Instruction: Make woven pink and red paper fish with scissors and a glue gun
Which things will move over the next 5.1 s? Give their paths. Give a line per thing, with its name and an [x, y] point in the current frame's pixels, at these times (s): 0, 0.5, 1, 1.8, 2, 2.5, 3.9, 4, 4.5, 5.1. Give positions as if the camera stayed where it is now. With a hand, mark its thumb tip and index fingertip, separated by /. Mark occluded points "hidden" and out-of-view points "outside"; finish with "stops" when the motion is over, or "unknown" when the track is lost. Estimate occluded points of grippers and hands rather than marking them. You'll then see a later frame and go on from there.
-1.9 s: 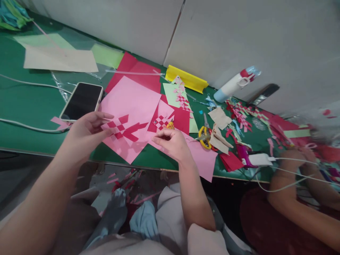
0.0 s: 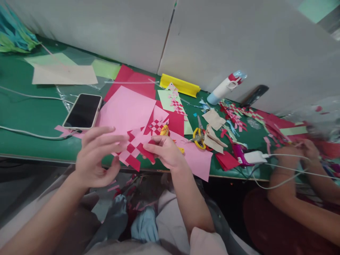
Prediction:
woven pink and red paper fish: [134, 147] [131, 149] [132, 155] [136, 156] [136, 157] [132, 145] [132, 146] [132, 146] [127, 146] [126, 150]
left hand: [121, 155]/[125, 150] [127, 151]/[132, 151] [128, 156]/[133, 160] [130, 157]/[137, 161] [130, 158]/[138, 160] [139, 146]/[136, 140] [140, 148]/[135, 147] [140, 148]/[135, 146] [113, 129]/[110, 122] [95, 142]/[85, 155]
right hand: [142, 146]/[146, 149] [144, 148]/[139, 149] [144, 152]/[135, 156] [148, 154]/[139, 157] [148, 155]/[138, 158] [142, 146]/[144, 142] [143, 143]/[145, 146] [144, 143]/[144, 144] [143, 144]/[145, 148] [137, 152]/[131, 146]

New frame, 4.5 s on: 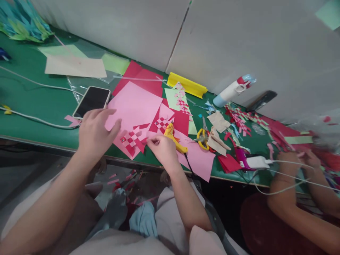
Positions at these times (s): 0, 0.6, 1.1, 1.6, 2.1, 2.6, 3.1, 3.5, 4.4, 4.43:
left hand: [122, 122]/[118, 115] [104, 133]/[94, 145] [103, 133]/[92, 146] [121, 144]/[120, 146] [124, 147]/[128, 146] [124, 148]/[130, 141] stops
right hand: [148, 140]/[149, 144] [142, 147]/[136, 141] [149, 143]/[136, 140] [146, 143]/[137, 137] [142, 143]/[131, 141] [140, 145]/[130, 142] [143, 144]/[134, 139] [144, 144]/[134, 139] [171, 145]/[175, 137] [171, 146]/[175, 137]

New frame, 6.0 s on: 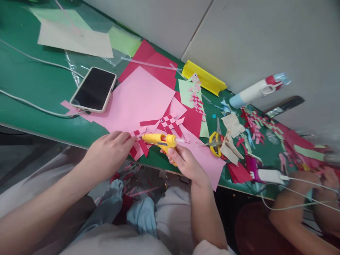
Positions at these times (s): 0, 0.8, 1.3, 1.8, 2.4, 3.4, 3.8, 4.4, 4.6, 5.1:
yellow hot glue gun: [162, 142] [161, 142] [162, 142] [161, 142] [166, 141] [168, 141] [168, 140] [171, 140] stops
right hand: [168, 148]/[162, 153] [166, 149]/[165, 158] [168, 149]/[163, 156] [168, 150]/[165, 158] [172, 149]/[164, 153] [174, 149]/[166, 153] [174, 148]/[166, 154] [176, 147]/[172, 155] stops

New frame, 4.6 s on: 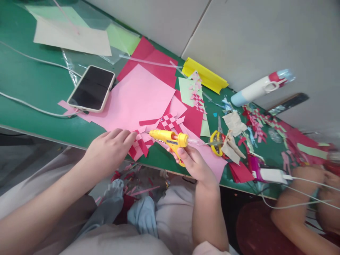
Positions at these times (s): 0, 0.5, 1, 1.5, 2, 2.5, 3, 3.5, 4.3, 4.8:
yellow hot glue gun: [171, 140] [171, 140] [172, 139] [178, 136] [183, 134] [200, 131] [193, 141] [189, 145] [198, 154] [198, 154]
left hand: [125, 144]/[134, 136] [127, 145]/[137, 138] [127, 145]/[137, 138] [123, 146]/[139, 139] [123, 144]/[135, 137] [125, 144]/[131, 142] [138, 142]/[138, 131] [138, 140]/[138, 126] [142, 138]/[139, 128] [142, 139]/[140, 130]
right hand: [176, 147]/[173, 156] [177, 147]/[174, 156] [178, 146]/[173, 155] [183, 144]/[173, 148] [188, 143]/[179, 148] [198, 139]/[196, 144] [189, 146]/[193, 140] [185, 152]/[192, 149] [152, 143]/[153, 134] [150, 137]/[151, 138]

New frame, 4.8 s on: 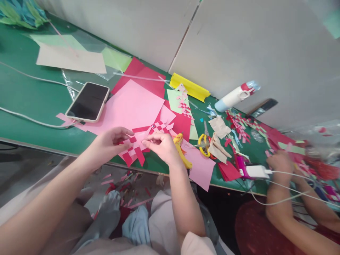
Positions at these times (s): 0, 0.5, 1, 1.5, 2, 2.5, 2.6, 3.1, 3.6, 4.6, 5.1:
left hand: [135, 144]/[133, 136] [130, 138]/[128, 132] [138, 144]/[136, 139] [142, 147]/[137, 142] [139, 150]/[138, 140] [141, 151]/[142, 142] [140, 151]/[141, 142] [136, 138]/[131, 131] [135, 138]/[130, 131] [133, 148]/[139, 146] [129, 150]/[138, 147]
right hand: [143, 142]/[143, 143] [158, 150]/[158, 151] [145, 144]/[142, 142] [143, 145]/[142, 150] [154, 138]/[152, 138] [146, 142]/[146, 145] [150, 138]/[151, 142] [152, 155]/[159, 166] [149, 169]/[153, 172] [152, 154]/[147, 150] [151, 153]/[146, 153]

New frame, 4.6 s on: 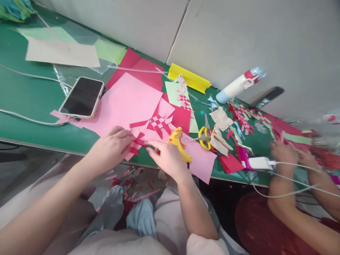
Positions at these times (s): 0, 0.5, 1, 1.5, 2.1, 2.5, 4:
left hand: [130, 144]/[136, 141] [127, 146]/[136, 142] [131, 142]/[132, 128] [132, 137]/[128, 122] [125, 146]/[136, 149] [126, 154]/[135, 161] [135, 141]/[131, 131]
right hand: [149, 148]/[145, 145] [149, 148]/[144, 148] [145, 145]/[143, 143] [144, 146]/[143, 146] [153, 143]/[152, 139] [158, 147]/[153, 151] [152, 133]/[150, 138]

